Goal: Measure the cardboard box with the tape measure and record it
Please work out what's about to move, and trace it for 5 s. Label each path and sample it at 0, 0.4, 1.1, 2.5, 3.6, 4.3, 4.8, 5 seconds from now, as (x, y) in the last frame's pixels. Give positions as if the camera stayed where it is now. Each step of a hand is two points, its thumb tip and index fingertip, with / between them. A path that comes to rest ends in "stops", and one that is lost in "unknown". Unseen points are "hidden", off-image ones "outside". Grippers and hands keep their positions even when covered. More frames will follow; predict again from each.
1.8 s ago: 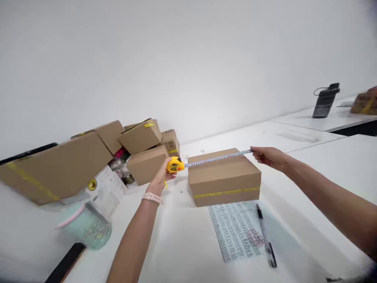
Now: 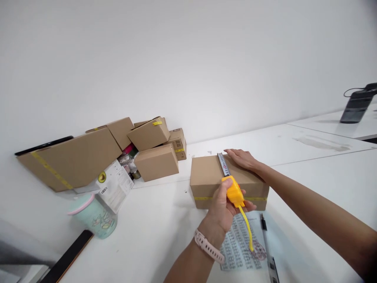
yellow tape measure: (233, 193) (232, 191) (228, 190) (188, 197) (247, 238) (254, 240) (187, 201) (188, 203)
cardboard box with yellow tape stripe: (229, 181) (229, 181) (229, 181) (230, 181) (232, 177) (233, 179) (235, 186) (229, 181)
left hand: (230, 177)/(237, 186) (229, 176)/(238, 185) (224, 175)/(234, 185) (191, 193)/(191, 187) (257, 247)/(244, 221) (281, 266)/(248, 220) (191, 203)/(188, 189) (196, 205)/(187, 189)
right hand: (228, 150)/(224, 152) (222, 154)/(220, 152) (220, 156)/(217, 155) (262, 166)/(253, 167) (249, 160)/(226, 152) (246, 160)/(226, 154) (257, 177)/(263, 160) (258, 185)/(252, 172)

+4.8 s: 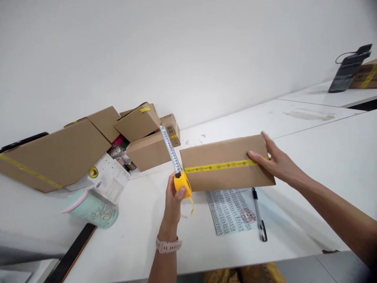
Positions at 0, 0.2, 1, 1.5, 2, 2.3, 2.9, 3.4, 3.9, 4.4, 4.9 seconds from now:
yellow tape measure: (182, 185) (184, 187) (218, 240) (188, 171) (189, 152) stops
cardboard box with yellow tape stripe: (227, 164) (221, 160) (209, 157) stops
black and clear pen: (259, 214) (259, 214) (259, 214) (259, 214) (272, 204) (281, 193) (282, 191) (280, 198) (287, 202) (298, 218) (315, 228)
left hand: (185, 186)/(181, 174) (190, 187)/(181, 173) (222, 268)/(216, 212) (199, 181)/(186, 162) (200, 167)/(194, 154) (255, 240)/(243, 200) (252, 235)/(245, 207) (242, 222)/(243, 216) (238, 220)/(246, 221) (256, 241)/(253, 230) (259, 244)/(253, 224)
right hand: (248, 153)/(254, 135) (249, 161)/(243, 149) (262, 153)/(248, 157) (248, 184)/(254, 189) (268, 190)/(258, 191) (272, 191)/(274, 186) (248, 190)/(251, 195) (248, 200)/(254, 207) (252, 203)/(260, 211) (255, 209)/(266, 220) (269, 210)/(278, 221)

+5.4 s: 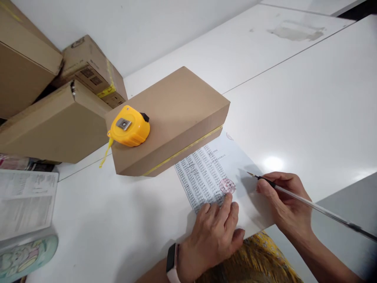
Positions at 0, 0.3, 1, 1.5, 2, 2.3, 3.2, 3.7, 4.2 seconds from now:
black and clear pen: (312, 205) (302, 193) (279, 190) (279, 191) (280, 189) (281, 189) (283, 188) (287, 196) (284, 187)
right hand: (259, 180)/(265, 178) (246, 185)/(255, 193) (235, 189)/(244, 196) (234, 190)/(244, 198) (236, 189)/(245, 197) (236, 188)/(246, 197) (238, 187)/(248, 196) (236, 188)/(239, 186) (238, 187)/(249, 197)

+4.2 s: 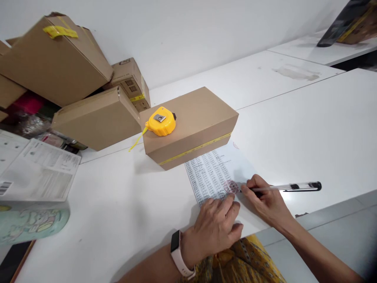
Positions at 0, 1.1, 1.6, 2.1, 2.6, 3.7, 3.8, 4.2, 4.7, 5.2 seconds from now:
yellow tape measure: (161, 122) (161, 122) (161, 122) (161, 122) (161, 122) (159, 148) (133, 140) (121, 140) (129, 138) (161, 178)
black and clear pen: (281, 188) (280, 186) (281, 185) (297, 187) (242, 185) stops
left hand: (240, 223)/(239, 205) (239, 222)/(239, 204) (240, 223)/(239, 205) (239, 223)/(240, 205) (170, 136)/(156, 118) (163, 163)/(155, 125) (127, 141)/(132, 122) (111, 135)/(122, 130) (124, 128)/(134, 129) (149, 226)/(174, 165)
right hand: (241, 185)/(250, 195) (242, 183)/(250, 193) (243, 183)/(252, 193) (249, 178)/(256, 187) (259, 173)/(241, 157) (244, 88)/(242, 113) (244, 71)/(247, 88) (220, 92)/(224, 101) (210, 96)/(213, 110) (211, 60)/(215, 76)

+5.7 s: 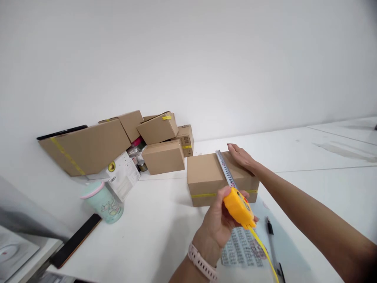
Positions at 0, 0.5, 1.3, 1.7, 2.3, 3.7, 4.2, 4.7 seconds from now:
yellow tape measure: (239, 208) (242, 205) (203, 206) (187, 195) (232, 235) (234, 246) outside outside
cardboard box with yellow tape stripe: (222, 178) (222, 178) (222, 178) (224, 176) (228, 169) (228, 183) (220, 173) (220, 173)
left hand: (230, 184)/(243, 194) (234, 180)/(242, 190) (207, 201)/(198, 185) (184, 187)/(186, 180) (238, 240)/(238, 211) (242, 265)/(227, 213) unknown
right hand: (229, 144)/(226, 147) (221, 148)/(218, 152) (257, 144)/(252, 144) (257, 162)/(251, 155) (243, 151)/(247, 148) (240, 169)/(240, 156) (288, 205)/(272, 204) (276, 271)/(264, 250)

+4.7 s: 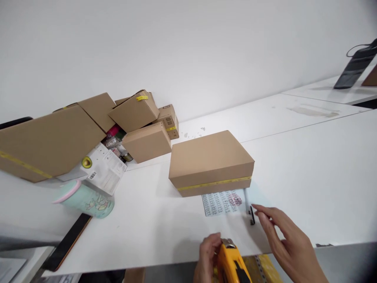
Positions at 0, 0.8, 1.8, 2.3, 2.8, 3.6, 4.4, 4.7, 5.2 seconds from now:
yellow tape measure: (232, 264) (197, 154) (197, 140) stops
black and clear pen: (249, 208) (254, 204) (250, 187) (254, 176) (253, 178) (243, 176) (240, 180) stops
left hand: (226, 262)/(222, 238) (214, 177)/(206, 150) (239, 206)/(232, 185) (240, 205)/(234, 184) (237, 205)/(231, 183) (236, 203)/(232, 184) (234, 200)/(232, 184) stops
right hand: (257, 221)/(247, 207) (247, 212)/(242, 202) (274, 200)/(261, 195) (291, 202)/(284, 205) (244, 191)/(248, 195) (240, 193)/(246, 202) (240, 195)/(249, 206) stops

